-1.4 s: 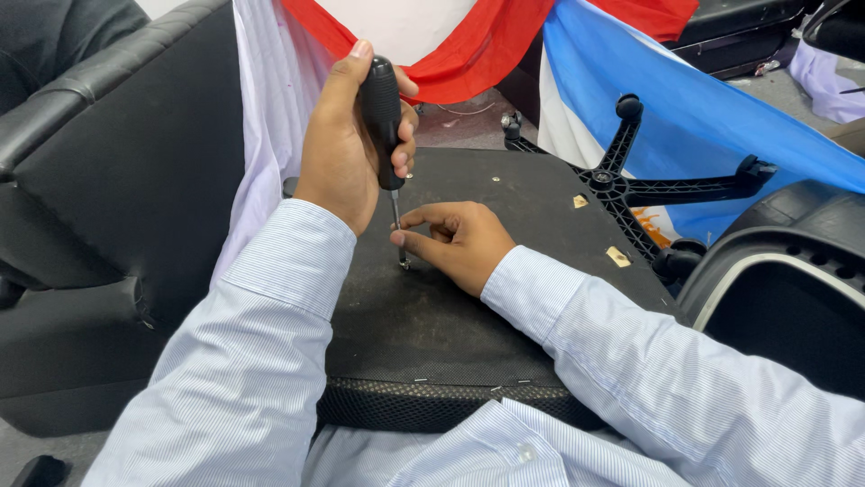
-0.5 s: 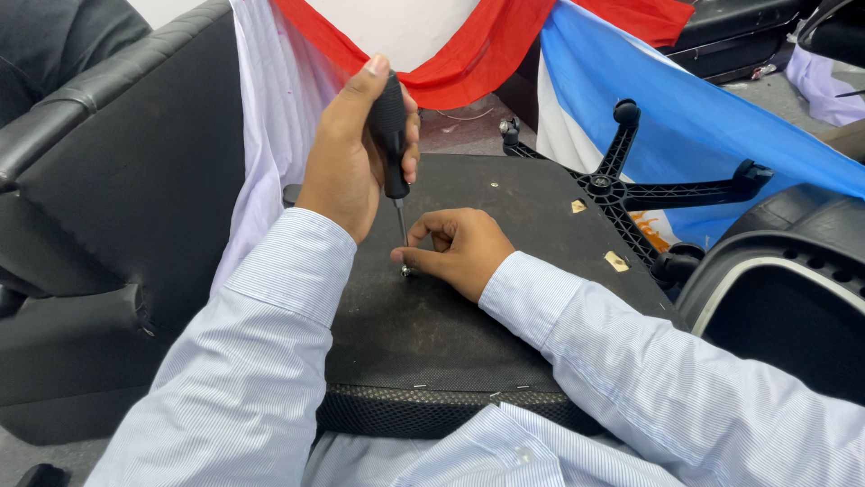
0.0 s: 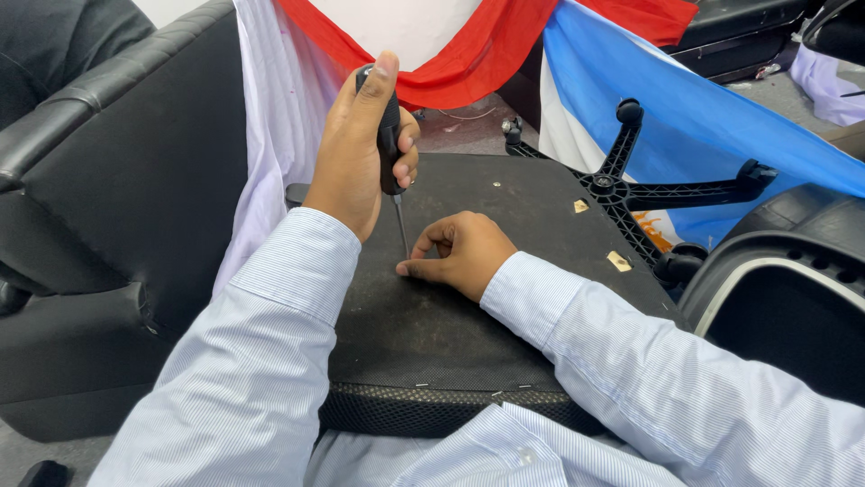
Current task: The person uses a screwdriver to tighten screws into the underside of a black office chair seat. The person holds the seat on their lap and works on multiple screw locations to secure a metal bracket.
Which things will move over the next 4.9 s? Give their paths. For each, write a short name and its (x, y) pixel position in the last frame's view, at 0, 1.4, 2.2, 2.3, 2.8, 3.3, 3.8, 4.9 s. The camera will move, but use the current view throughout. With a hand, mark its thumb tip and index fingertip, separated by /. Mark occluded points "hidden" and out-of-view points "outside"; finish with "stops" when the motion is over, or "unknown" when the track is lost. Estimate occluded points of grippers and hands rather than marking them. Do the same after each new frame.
left hand: (383, 58)/(398, 98) (350, 53)/(406, 92) (366, 57)/(390, 102) (375, 64)/(390, 97) (374, 58)/(390, 94) (372, 53)/(386, 107) (375, 60)/(407, 104) (357, 60)/(402, 102)
right hand: (403, 274)/(421, 270) (400, 255)/(408, 247) (401, 259)/(414, 252) (401, 259)/(414, 252) (403, 268)/(417, 261) (400, 266)/(418, 264) (401, 256)/(411, 254) (409, 237)/(411, 239)

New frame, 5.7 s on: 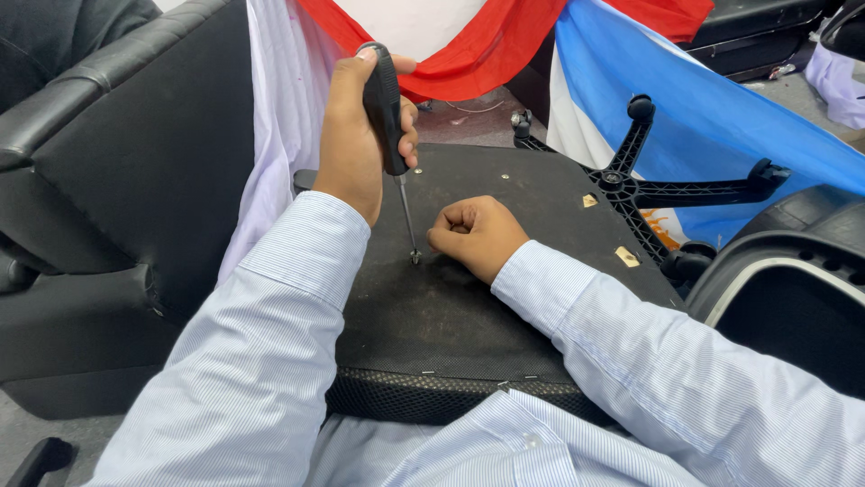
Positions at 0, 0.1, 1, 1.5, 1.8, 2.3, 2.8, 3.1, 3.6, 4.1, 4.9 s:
silver screw: (415, 257) (415, 257) (415, 257) (415, 257) (415, 257) (415, 257) (415, 257) (415, 257) (415, 257) (415, 257) (433, 244)
left hand: (363, 52)/(408, 72) (362, 54)/(412, 75) (361, 48)/(398, 75) (377, 54)/(379, 77) (370, 51)/(408, 76) (398, 55)/(386, 73) (369, 50)/(402, 81) (404, 60)/(393, 80) (396, 54)/(391, 80) (378, 47)/(375, 72) (346, 35)/(365, 54)
right hand: (430, 238)/(438, 254) (429, 239)/(437, 253) (426, 236)/(436, 252) (426, 235)/(436, 251) (426, 232)/(436, 250) (425, 234)/(435, 250) (427, 234)/(434, 246) (435, 231)/(441, 233) (439, 262)/(425, 243) (437, 267)/(425, 247) (412, 268)/(429, 253)

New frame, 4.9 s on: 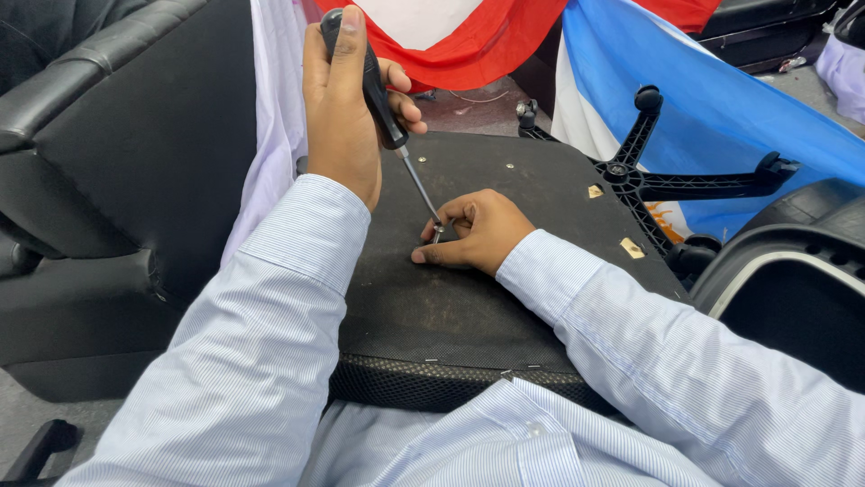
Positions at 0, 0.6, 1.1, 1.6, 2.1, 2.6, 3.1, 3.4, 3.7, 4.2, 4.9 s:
black-handled screwdriver: (381, 111) (373, 108) (347, 103) (347, 109) (349, 112) (350, 112) (350, 112) (356, 118) (307, 119) (157, 154) (173, 167)
silver screw: (437, 234) (430, 234) (469, 204) (506, 175) hidden hidden hidden hidden hidden hidden hidden
handful of silver screws: hidden hidden hidden (508, 201) (519, 192) (506, 188) (505, 207) (481, 213) (460, 219) (417, 230) (350, 234)
left hand: (350, 17)/(370, 38) (333, 15)/(359, 30) (283, 13)/(310, 19) (285, 20)/(312, 18) (294, 22)/(326, 29) (298, 22)/(329, 36) (304, 18)/(331, 40) (329, 24)/(340, 48) (251, 11)/(279, 38) (34, 83)/(95, 89) (63, 109)/(131, 135)
right hand: (415, 259)/(433, 244) (423, 230)/(446, 251) (443, 190)/(452, 216) (513, 167)/(509, 178) (529, 166)/(505, 143) (513, 167)/(487, 155) (499, 150)/(515, 188) (440, 183)/(477, 220) (429, 189)/(467, 227) (364, 238)/(404, 246) (291, 253)/(281, 254)

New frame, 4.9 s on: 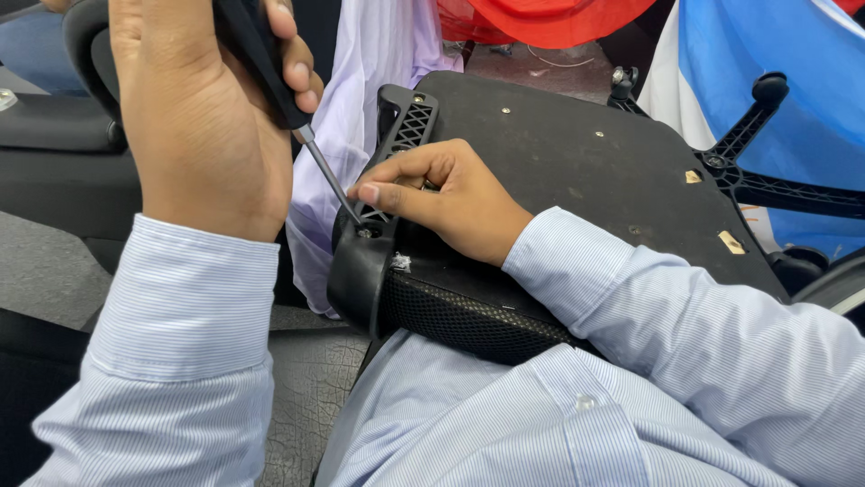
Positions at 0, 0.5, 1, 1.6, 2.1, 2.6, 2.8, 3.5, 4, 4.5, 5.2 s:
black-handled screwdriver: (273, 81) (321, 76) (316, 84) (351, 89) (335, 88) (311, 74) (301, 70) (301, 71) (310, 77) (371, 91) (309, 90)
handful of silver screws: (428, 185) (432, 196) (424, 205) hidden hidden hidden hidden hidden hidden hidden hidden
left hand: outside/(237, 38) outside/(320, 28) outside/(315, 42) outside/(375, 2) outside outside/(318, 26) outside/(312, 22) outside/(310, 32) outside/(316, 46) outside/(405, 36) outside/(309, 6)
right hand: (368, 196)/(354, 196) (370, 216)/(362, 211) (362, 224)/(356, 226) (402, 171)/(397, 178) (416, 161)/(410, 166) stops

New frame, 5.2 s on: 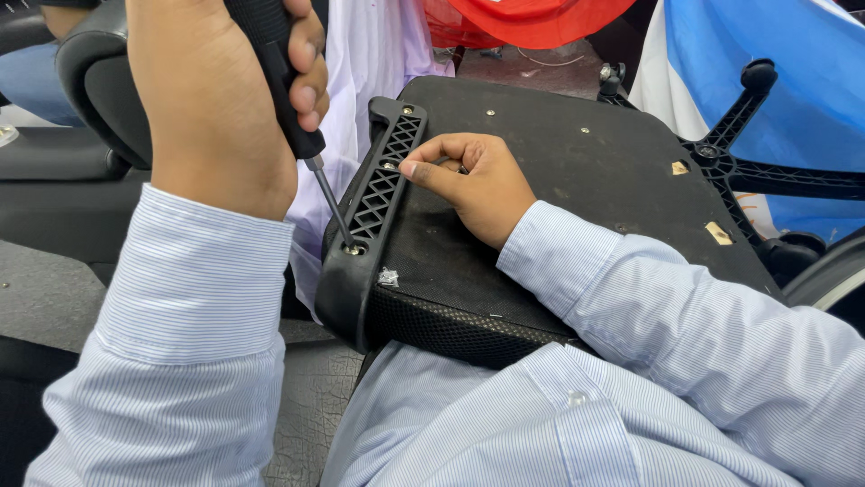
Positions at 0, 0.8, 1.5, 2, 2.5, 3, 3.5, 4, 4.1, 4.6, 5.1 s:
black-handled screwdriver: (289, 103) (321, 101) (331, 105) (317, 107) (313, 113) (328, 96) (322, 95) (291, 87) (291, 84) (286, 79) (305, 87)
left hand: outside/(285, 22) outside/(337, 5) outside outside/(327, 5) outside/(327, 14) outside outside/(338, 24) outside/(285, 38) outside/(286, 40) outside/(281, 38) outside/(316, 24)
right hand: (407, 168)/(404, 173) (405, 173)/(402, 178) (410, 173)/(405, 176) (410, 172)/(405, 178) (409, 173)/(406, 179) (392, 205)/(391, 199) (394, 201)/(397, 203) stops

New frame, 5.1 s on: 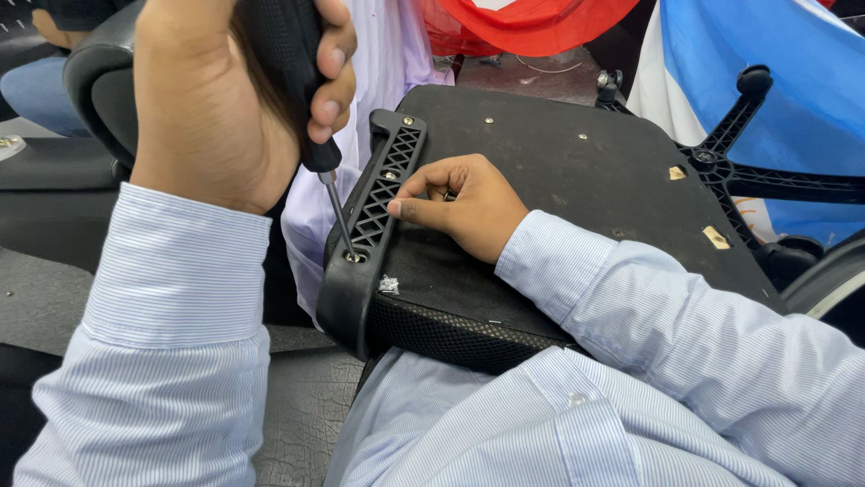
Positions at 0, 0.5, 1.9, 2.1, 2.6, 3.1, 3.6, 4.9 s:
black-handled screwdriver: (301, 106) (312, 110) (309, 105) (310, 104) (297, 111) (316, 111) (318, 118) (322, 103)
left hand: outside/(312, 45) outside/(309, 18) outside/(319, 2) outside/(320, 15) outside outside/(308, 10) outside outside/(334, 0)
right hand: (394, 210)/(397, 212) (399, 212)/(402, 216) (405, 211)/(409, 215) (406, 209)/(409, 213) (397, 235)/(377, 217) (396, 244)/(378, 235) (401, 240)/(380, 235) (397, 235)/(377, 233)

